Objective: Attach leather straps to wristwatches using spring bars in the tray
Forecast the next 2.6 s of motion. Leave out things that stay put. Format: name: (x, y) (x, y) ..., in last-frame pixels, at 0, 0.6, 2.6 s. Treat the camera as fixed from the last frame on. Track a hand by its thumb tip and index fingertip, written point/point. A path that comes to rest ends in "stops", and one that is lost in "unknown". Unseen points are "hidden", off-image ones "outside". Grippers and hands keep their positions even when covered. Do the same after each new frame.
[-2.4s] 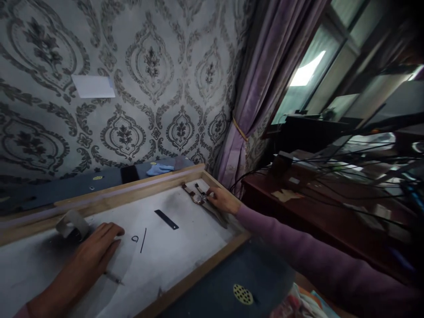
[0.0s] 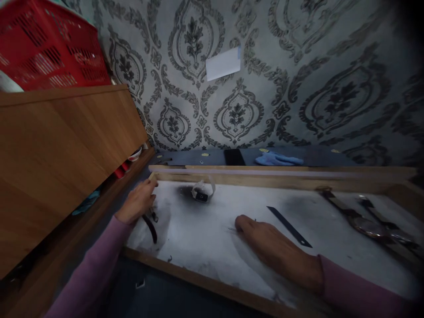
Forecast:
white-strap watch with dark face: (203, 191) (203, 191) (234, 218)
brown-faced wristwatch with leather strap: (152, 218) (154, 205) (174, 202)
left hand: (154, 195)/(160, 189) (148, 195)/(153, 196) (235, 213)/(233, 217)

